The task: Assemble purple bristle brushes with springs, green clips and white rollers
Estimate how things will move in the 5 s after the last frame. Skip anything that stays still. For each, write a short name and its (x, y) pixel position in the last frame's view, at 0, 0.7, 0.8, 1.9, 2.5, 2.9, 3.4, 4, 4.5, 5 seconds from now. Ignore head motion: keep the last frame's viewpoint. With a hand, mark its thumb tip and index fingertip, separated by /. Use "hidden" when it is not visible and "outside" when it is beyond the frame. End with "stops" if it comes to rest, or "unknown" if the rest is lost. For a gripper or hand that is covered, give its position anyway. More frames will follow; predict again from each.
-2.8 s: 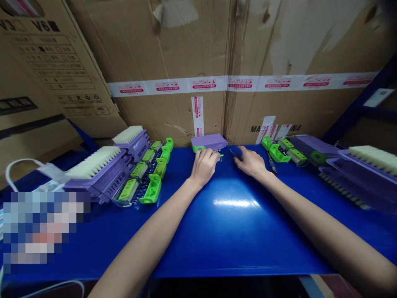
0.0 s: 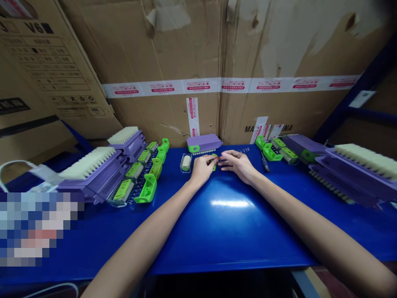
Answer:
metal spring: (237, 154) (236, 155) (236, 155) (239, 152) (235, 156) (233, 158) (231, 163) (231, 161) (228, 164) (229, 164)
left hand: (216, 159)/(219, 159) (214, 157)/(216, 157) (214, 157)/(218, 157) (220, 160)/(218, 159) (218, 162)/(217, 152) (216, 162)/(214, 153) (216, 164)/(217, 155) stops
right hand: (222, 155)/(222, 154) (220, 160)/(222, 154) (220, 160)/(222, 154) (225, 158)/(227, 153) (219, 161)/(222, 158) (216, 162)/(221, 159) (218, 164)/(215, 159) stops

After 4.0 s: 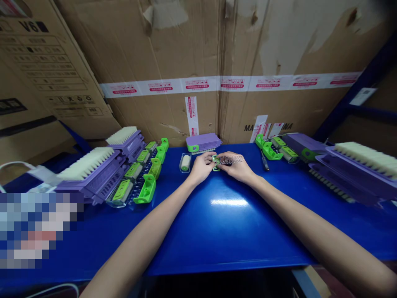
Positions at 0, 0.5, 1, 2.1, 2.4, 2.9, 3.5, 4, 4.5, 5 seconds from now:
green clip: (216, 163) (216, 163) (217, 163) (217, 162) (217, 162) (218, 164) (218, 163) (217, 160) (221, 164) (227, 167)
metal spring: (230, 160) (227, 163) (229, 163) (226, 164) (226, 163) (222, 169) (222, 169) (229, 162) (232, 154) (230, 150)
left hand: (215, 164)/(218, 155) (215, 166)/(219, 155) (215, 166)/(219, 155) (216, 165)/(219, 154) (217, 166)/(219, 154) (217, 167)/(221, 154) (217, 164)/(219, 153) (216, 163)/(216, 153) (218, 166)/(222, 160) (225, 171)/(225, 167)
right hand: (217, 164)/(215, 160) (218, 164)/(215, 159) (220, 164)/(216, 160) (219, 164)/(217, 162) (218, 163)/(217, 160) (220, 162)/(219, 157) (222, 165)/(217, 157) (219, 162)/(217, 159) (221, 159)/(223, 148) (223, 154)/(224, 148)

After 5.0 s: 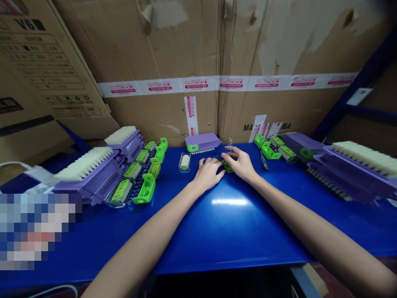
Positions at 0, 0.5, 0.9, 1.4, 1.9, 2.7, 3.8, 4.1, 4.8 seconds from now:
metal spring: (230, 150) (233, 148) (229, 151) (230, 151) (230, 150) (231, 150) (237, 146) (234, 147) (233, 147)
white roller: (185, 161) (185, 161) (185, 161) (188, 157) (191, 151) hidden hidden hidden (202, 163)
clear plastic cap: (184, 164) (184, 164) (184, 164) (193, 168) (192, 155) (185, 166) (181, 163) stops
left hand: (224, 171)/(224, 167) (227, 172)/(222, 166) (214, 159)/(209, 159) (198, 154)/(192, 151) (194, 143)/(191, 147) (187, 146)/(183, 149) (217, 165)/(208, 160) (214, 161)/(205, 160) (201, 150)/(197, 143)
right hand: (222, 154)/(223, 148) (224, 152)/(226, 147) (222, 159)/(226, 146) (224, 159)/(226, 146) (225, 159)/(226, 147) (225, 159)/(225, 147) (230, 156)/(234, 146) (231, 156)/(236, 146) (235, 158)/(237, 147)

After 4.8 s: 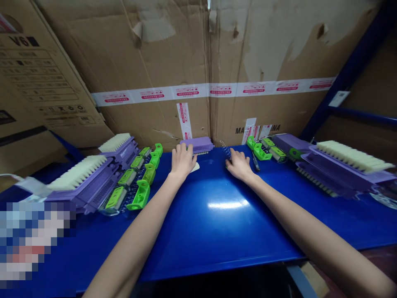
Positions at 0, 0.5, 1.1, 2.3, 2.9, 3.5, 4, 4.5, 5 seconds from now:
purple bristle brush: (197, 146) (196, 145) (195, 147) (206, 150) (208, 149) (209, 152) (213, 151) (213, 152) (208, 149)
green clip: hidden hidden (224, 172) (213, 165) (209, 164) (210, 161) hidden hidden hidden
metal spring: (226, 150) (223, 151) (216, 155) (207, 161) hidden hidden hidden hidden hidden
white roller: (196, 167) hidden hidden hidden hidden hidden hidden hidden (217, 153)
left hand: (195, 154)/(191, 148) (204, 155)/(198, 145) (200, 158)/(200, 148) (200, 162)/(205, 151) (199, 163)/(205, 151) (202, 164)/(207, 153) (207, 164)/(211, 154) (200, 158)/(198, 154) (210, 148)/(208, 145)
right hand: (228, 160)/(230, 149) (223, 162)/(226, 148) (221, 164)/(218, 157) (209, 167)/(212, 158) (215, 163)/(211, 161) (217, 159)/(217, 160) (219, 159)/(220, 152) (223, 157)/(221, 149) (215, 159)/(216, 143)

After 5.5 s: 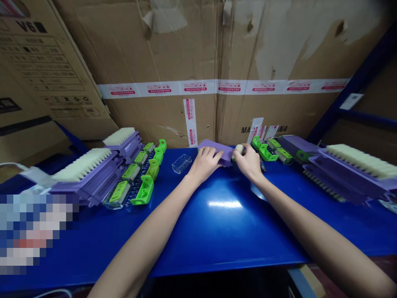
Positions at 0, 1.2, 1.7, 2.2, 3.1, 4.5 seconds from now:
purple bristle brush: (216, 152) (205, 157) (204, 156) (204, 157) (204, 155) (203, 154)
white roller: (239, 150) (228, 153) (228, 153) (227, 154) (226, 155) (224, 154)
left hand: (220, 164)/(221, 152) (217, 165)/(216, 146) (216, 162)/(214, 145) (216, 163)/(215, 146) (213, 160)/(217, 147) (211, 159)/(215, 146)
right hand: (235, 150)/(237, 147) (225, 153)/(226, 143) (226, 152)/(227, 142) (224, 154)/(227, 144) (230, 146)/(219, 153) (238, 141)/(230, 144)

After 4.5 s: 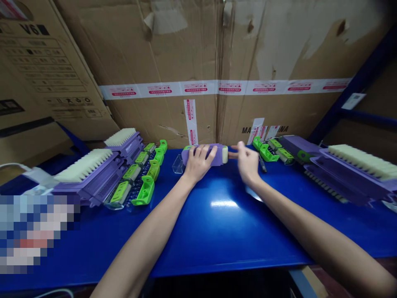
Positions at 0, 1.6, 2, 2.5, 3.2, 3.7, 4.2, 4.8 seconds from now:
purple bristle brush: (203, 155) (237, 152) (228, 152) (216, 163) (220, 160) (219, 160) (219, 161) (215, 165)
white roller: (225, 155) (231, 133) (217, 137) (198, 160) (203, 154) (202, 157) (200, 160) (196, 163)
clear plastic cap: (178, 164) hidden (189, 150) (188, 148) (197, 153) (200, 155) (200, 156) (195, 163)
left hand: (212, 159)/(216, 146) (184, 153)/(177, 151) (196, 149)/(185, 143) (196, 142)/(189, 145) (198, 143)/(200, 145) (200, 146)/(202, 144) (205, 150)/(201, 145) (191, 140)/(205, 152)
right hand: (239, 141)/(231, 144) (235, 146)/(253, 128) (227, 157)/(240, 135) (219, 167)/(224, 141) (222, 163)/(230, 139) (220, 164)/(227, 139) (220, 164)/(226, 139) (222, 157)/(225, 143)

